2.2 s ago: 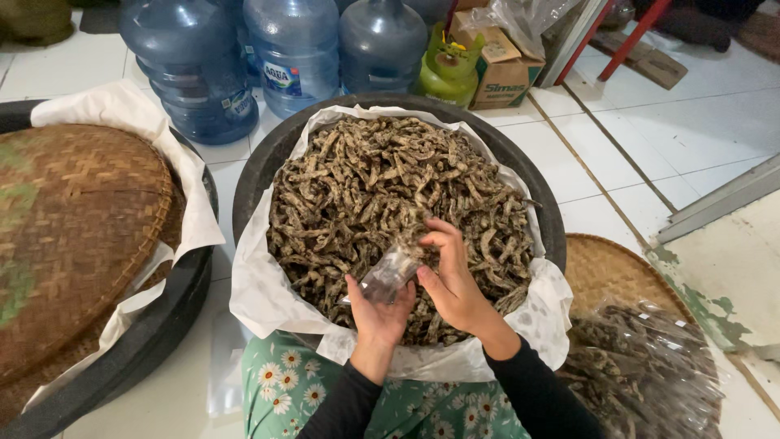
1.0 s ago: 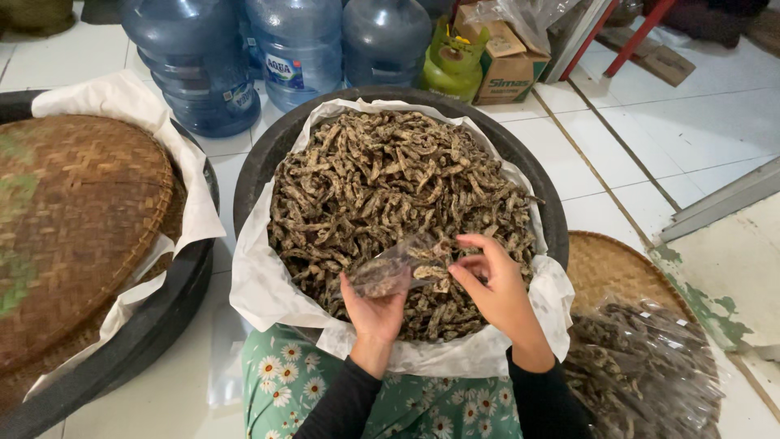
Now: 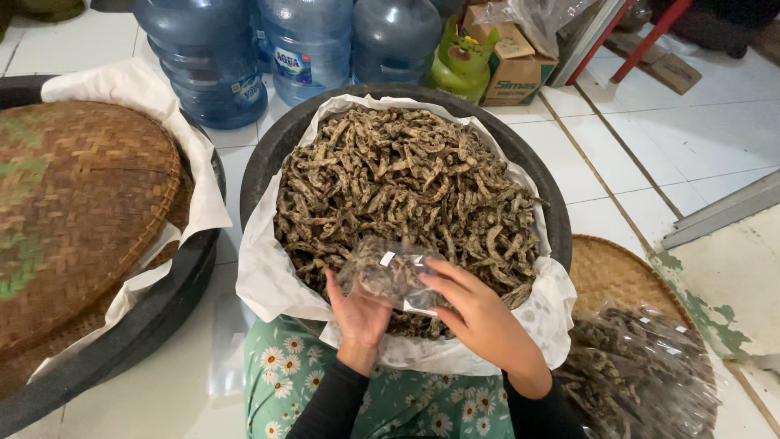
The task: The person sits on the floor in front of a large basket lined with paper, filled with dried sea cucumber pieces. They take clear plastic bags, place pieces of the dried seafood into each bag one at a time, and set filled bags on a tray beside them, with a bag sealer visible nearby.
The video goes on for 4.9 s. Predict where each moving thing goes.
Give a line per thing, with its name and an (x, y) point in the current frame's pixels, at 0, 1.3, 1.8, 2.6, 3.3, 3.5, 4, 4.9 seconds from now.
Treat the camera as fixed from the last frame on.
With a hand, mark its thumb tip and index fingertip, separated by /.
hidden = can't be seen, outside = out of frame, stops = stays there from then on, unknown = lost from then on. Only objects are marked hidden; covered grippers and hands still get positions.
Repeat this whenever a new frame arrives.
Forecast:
clear plastic bag with white label: (392, 276) (366, 247) (366, 233) (375, 259) (375, 267) (374, 266) stops
left hand: (328, 273)/(371, 256) (308, 243)/(333, 228) (298, 236)/(326, 214) (323, 254)/(347, 232) (326, 260)/(349, 241) (328, 262)/(351, 244) (337, 261)/(362, 245) (339, 262)/(365, 249)
right hand: (431, 312)/(423, 277) (407, 283)/(400, 272) (398, 258)/(390, 253) (419, 276)/(400, 267) (419, 287)/(408, 272) (423, 284)/(417, 271) (412, 277)/(415, 260) (394, 303)/(386, 285)

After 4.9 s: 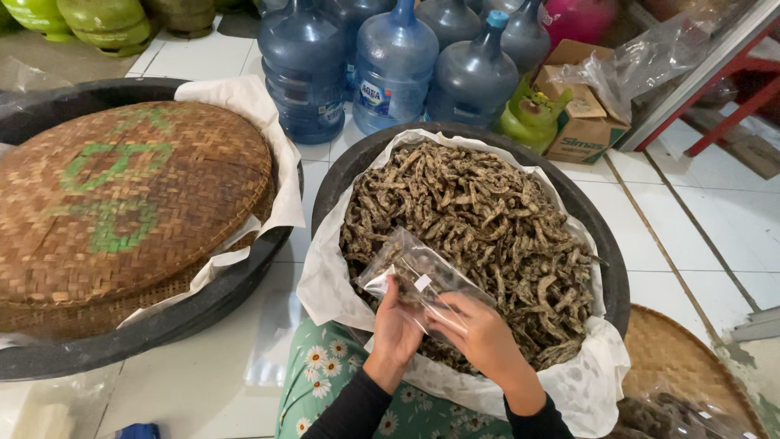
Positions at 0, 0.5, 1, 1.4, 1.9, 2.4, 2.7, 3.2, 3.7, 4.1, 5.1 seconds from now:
clear plastic bag with white label: (422, 283) (423, 289) (384, 234) (390, 234) (400, 240) (435, 263) (432, 262) (434, 263) (433, 261) (420, 255) (447, 286)
handful of dried sea cucumber pieces: hidden hidden hidden hidden (487, 265) (498, 255) (481, 247) (466, 265) (446, 273) (436, 269) hidden
left hand: (388, 279)/(414, 271) (389, 279)/(411, 271) (334, 235)/(357, 217) (343, 236)/(366, 216) (355, 243)/(375, 226) (395, 263)/(421, 247) (403, 267)/(426, 253) (394, 265)/(415, 252) (389, 264)/(412, 251) (376, 261)/(397, 247) (407, 274)/(431, 264)
right hand: (437, 328)/(432, 309) (457, 310)/(450, 287) (445, 292)/(441, 264) (403, 318)/(382, 293) (479, 277)/(488, 253) (509, 276)/(505, 245) (479, 267)/(487, 232) (486, 269)/(489, 252) (481, 312)/(492, 276) (464, 310)/(466, 287) (482, 290)/(491, 284)

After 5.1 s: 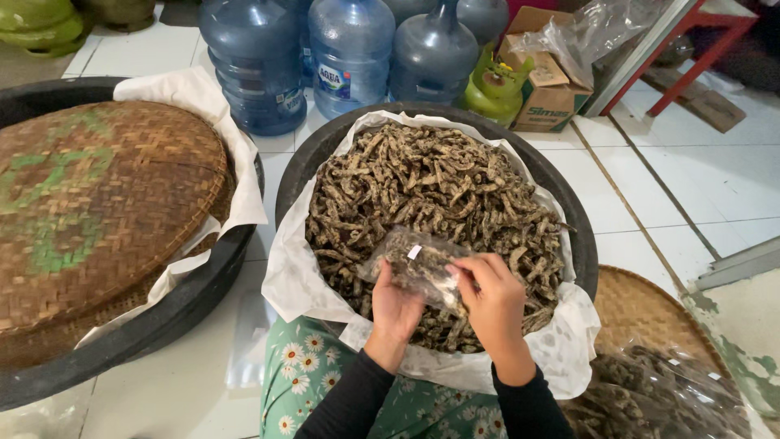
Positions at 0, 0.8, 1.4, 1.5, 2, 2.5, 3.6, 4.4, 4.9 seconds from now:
clear plastic bag with white label: (420, 268) (407, 257) (377, 246) (378, 248) (414, 259) (454, 260) (433, 263) (664, 409) (639, 433)
left hand: (381, 260)/(405, 247) (373, 259)/(399, 247) (335, 251)/(356, 236) (335, 251)/(355, 237) (385, 260)/(408, 250) (415, 249)/(435, 243) (406, 262)/(431, 255) (509, 307)/(504, 286) (250, 299)/(236, 290)
right hand: (453, 269)/(461, 262) (453, 286)/(448, 269) (395, 289)/(392, 271) (394, 283)/(391, 271) (459, 270)/(458, 254) (510, 307)/(505, 285) (458, 296)/(467, 275) (651, 431)/(686, 398) outside/(609, 438)

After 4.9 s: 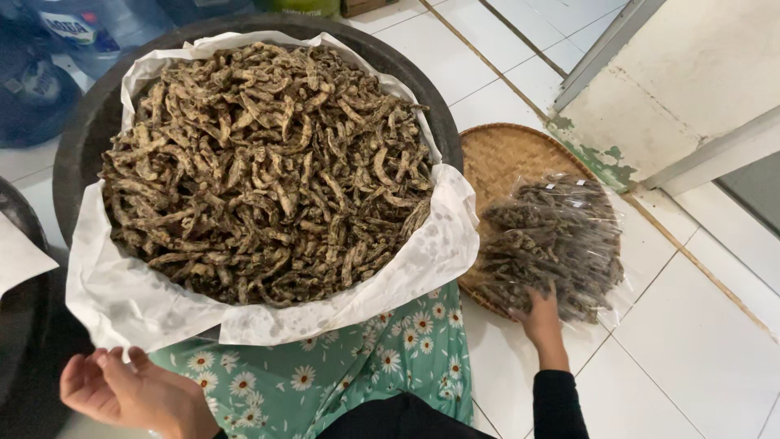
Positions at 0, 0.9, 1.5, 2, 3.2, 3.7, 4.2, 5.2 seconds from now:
clear plastic bag with white label: (536, 268) (518, 275) (518, 275) (518, 275) hidden hidden hidden hidden
clear plastic bag with white label: hidden hidden hidden (111, 409) (225, 109) (221, 99) (226, 92) (182, 147)
left hand: (108, 359)/(79, 362) (141, 376)/(122, 395) (171, 410)/(169, 395) (122, 413)/(112, 427) (289, 166)/(236, 132) (279, 178)/(246, 138) (276, 149)/(248, 103) (90, 163)/(114, 148)
right hand: (505, 306)/(524, 276) (535, 285)/(553, 271) (453, 291)/(458, 268) (434, 294)/(436, 275) (288, 137)/(274, 134) (263, 165)/(239, 143) (259, 154)/(234, 120) (346, 116)/(360, 82)

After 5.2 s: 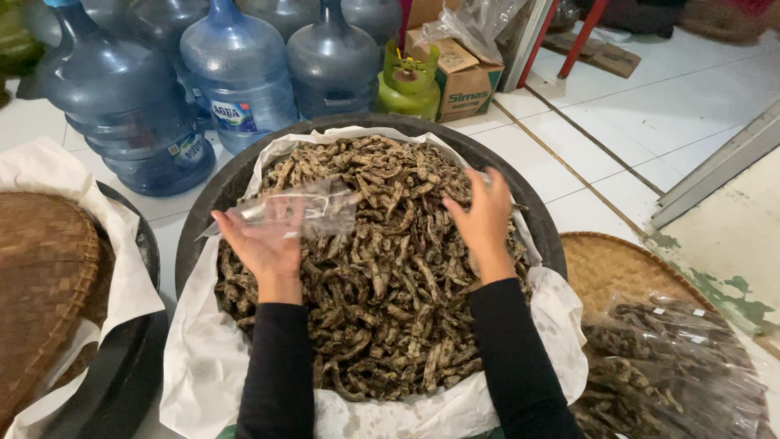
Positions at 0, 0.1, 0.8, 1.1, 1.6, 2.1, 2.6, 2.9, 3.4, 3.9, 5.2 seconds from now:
clear plastic bag with white label: (290, 212) (300, 207) (334, 198) (347, 206) (362, 215) (359, 204) (356, 202) (350, 202) (357, 247) (364, 259) (410, 248)
handful of dried sea cucumber pieces: hidden hidden (493, 166) (458, 185) (414, 174) (379, 183) (367, 194) (357, 203) (356, 247) (364, 259) (416, 265)
left hand: (218, 216)/(235, 205) (225, 219)/(246, 207) (259, 218)/(292, 200) (274, 212)/(307, 198) (299, 221)/(345, 204) (286, 230)/(341, 201) (292, 235)/(346, 212) (282, 227)/(333, 193) (287, 219)/(332, 193) (271, 245)/(320, 219) (377, 229)/(382, 213)
right hand: (442, 205)/(461, 176) (461, 217)/(494, 175) (487, 189)/(493, 152) (462, 209)/(457, 163) (421, 190)/(434, 135) (390, 182)/(397, 159) (394, 172)/(394, 164) (405, 183)/(394, 167) (395, 233)/(389, 205) (381, 330)/(367, 310) (411, 322)/(427, 280)

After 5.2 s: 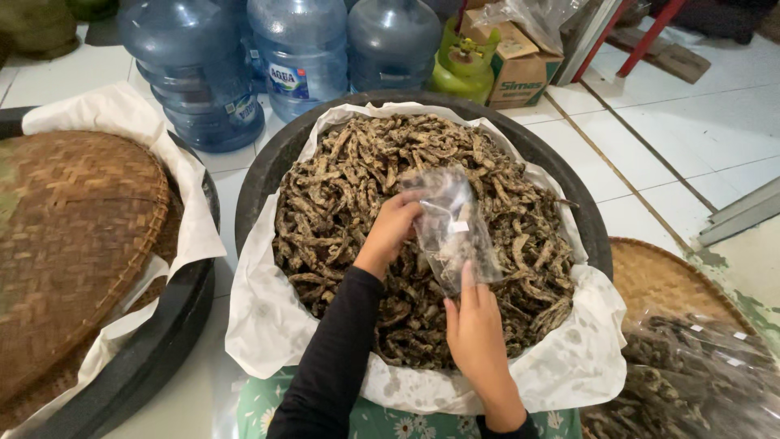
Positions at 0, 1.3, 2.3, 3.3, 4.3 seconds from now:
clear plastic bag with white label: (453, 229) (437, 188) (328, 175) (341, 175) (349, 178)
handful of dried sea cucumber pieces: (457, 246) (437, 192) (328, 175) (333, 175) (338, 178)
left hand: (422, 207)/(427, 192) (433, 194)/(440, 184) (334, 181)/(329, 162) (352, 183)/(347, 167) (357, 187)/(356, 170)
right hand: (448, 300)/(470, 262) (461, 255)/(488, 214) (476, 222)/(485, 216) (456, 242)/(465, 234) (470, 241)/(475, 234)

